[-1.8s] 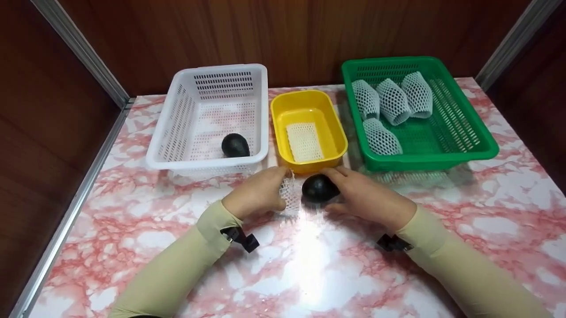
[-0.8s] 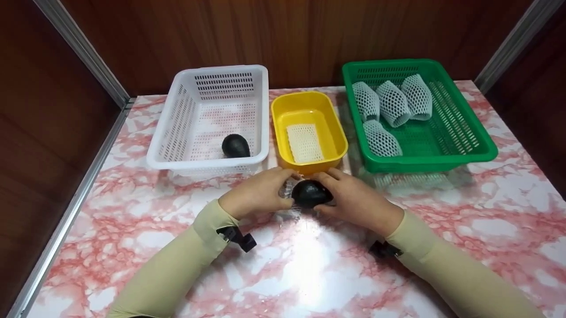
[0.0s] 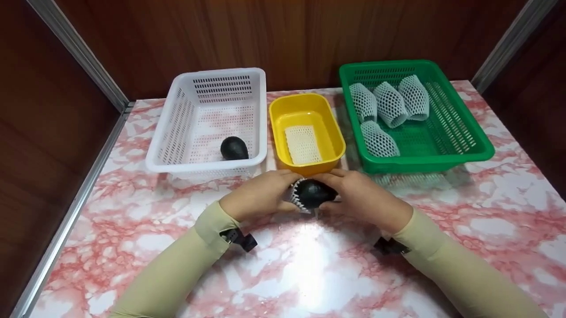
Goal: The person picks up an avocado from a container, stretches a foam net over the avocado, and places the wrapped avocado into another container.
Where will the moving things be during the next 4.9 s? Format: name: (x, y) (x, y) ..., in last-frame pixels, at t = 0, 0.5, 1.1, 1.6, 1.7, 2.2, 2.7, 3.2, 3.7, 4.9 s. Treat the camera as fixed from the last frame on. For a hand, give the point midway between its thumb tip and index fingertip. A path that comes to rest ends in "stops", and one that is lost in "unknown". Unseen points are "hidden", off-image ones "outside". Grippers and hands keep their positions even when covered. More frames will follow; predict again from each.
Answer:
dark avocado: (315, 193) (317, 196) (315, 198) (314, 195) (314, 195) (314, 196) (311, 196) (313, 195) (314, 198) (314, 205)
white foam net: (298, 196) (304, 198) (303, 200) (310, 197) (310, 197) (307, 198) (309, 197) (314, 196) (318, 198) (308, 206)
left hand: (310, 193) (320, 193) (304, 201) (315, 197) (317, 198) (306, 198) (306, 202) (316, 200) (319, 199) (291, 205)
right hand: (317, 192) (323, 196) (328, 197) (328, 194) (329, 195) (332, 193) (335, 193) (335, 191) (341, 180) (316, 203)

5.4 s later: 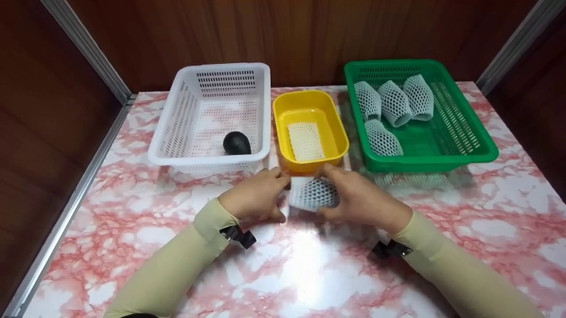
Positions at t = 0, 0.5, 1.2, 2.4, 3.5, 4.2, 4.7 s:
dark avocado: (319, 193) (342, 158) (377, 122) (333, 172) (372, 123) (414, 118) (411, 132)
white foam net: (313, 193) (341, 157) (377, 123) (326, 170) (367, 122) (414, 120) (411, 133)
right hand: (321, 193) (351, 144) (386, 113) (333, 168) (374, 121) (416, 117) (409, 130)

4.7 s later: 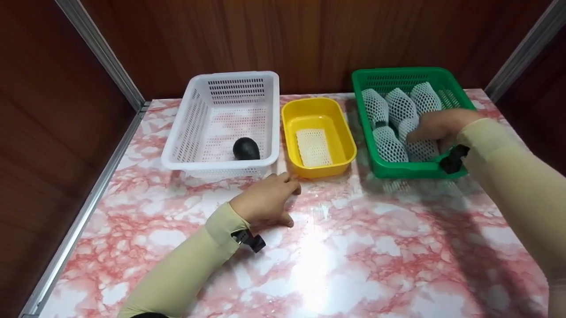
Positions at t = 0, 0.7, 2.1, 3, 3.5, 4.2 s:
left hand: (301, 207) (301, 207) (301, 207) (282, 138) (268, 150) (257, 157)
right hand: (417, 136) (420, 135) (338, 192) (337, 197) (336, 204) (337, 206)

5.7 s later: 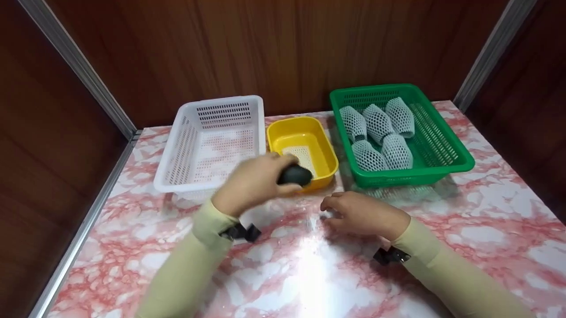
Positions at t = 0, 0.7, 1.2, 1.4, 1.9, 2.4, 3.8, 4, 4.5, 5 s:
dark avocado: (294, 176) (316, 216) (319, 222) stops
white foam net: (299, 155) (299, 155) (299, 155) (299, 155) (299, 155) (299, 155) (300, 165) (301, 153) (288, 181) (277, 216)
left hand: (304, 175) (322, 217) (326, 222) (327, 222) (325, 220) (325, 172) (304, 150) (310, 141) (308, 165) (288, 209)
right hand: (328, 214) (339, 214) (341, 209) (347, 206) stops

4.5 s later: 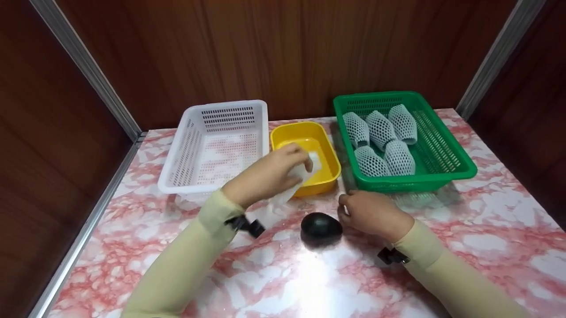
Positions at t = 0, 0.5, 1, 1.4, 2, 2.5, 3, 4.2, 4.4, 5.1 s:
white foam net: (293, 184) (280, 218) (276, 228) (270, 231) (268, 231) (266, 233) (267, 235) (289, 236) (291, 237) (289, 229)
left hand: (311, 169) (290, 213) (293, 220) (286, 224) (286, 216) (274, 230) (286, 213) (300, 227) (300, 226) (300, 222)
right hand: (349, 209) (349, 209) (348, 210) (348, 210) (348, 210) (348, 211) (347, 211) (322, 224) (318, 218) (313, 220)

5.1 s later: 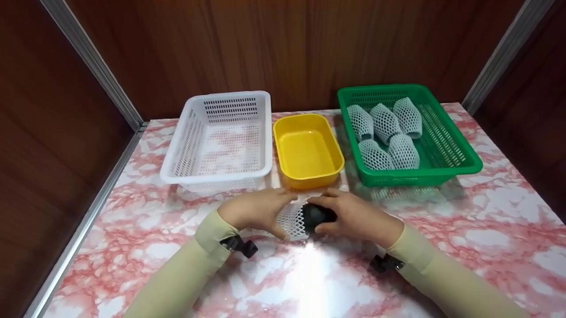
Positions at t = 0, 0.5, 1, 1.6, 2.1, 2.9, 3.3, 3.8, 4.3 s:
dark avocado: (318, 216) (319, 212) (317, 213) (313, 214) (320, 212) (313, 215) (315, 223) (352, 161) (363, 155)
white foam net: (293, 221) (302, 216) (309, 216) (309, 215) (322, 213) (311, 215) (310, 224) (351, 160) (362, 154)
left hand: (302, 215) (321, 212) (328, 208) (312, 217) (323, 213) (308, 214) (291, 223) stops
right hand: (315, 212) (324, 210) (326, 211) (329, 205) (327, 207) (314, 209) (315, 217) (353, 149) (369, 136)

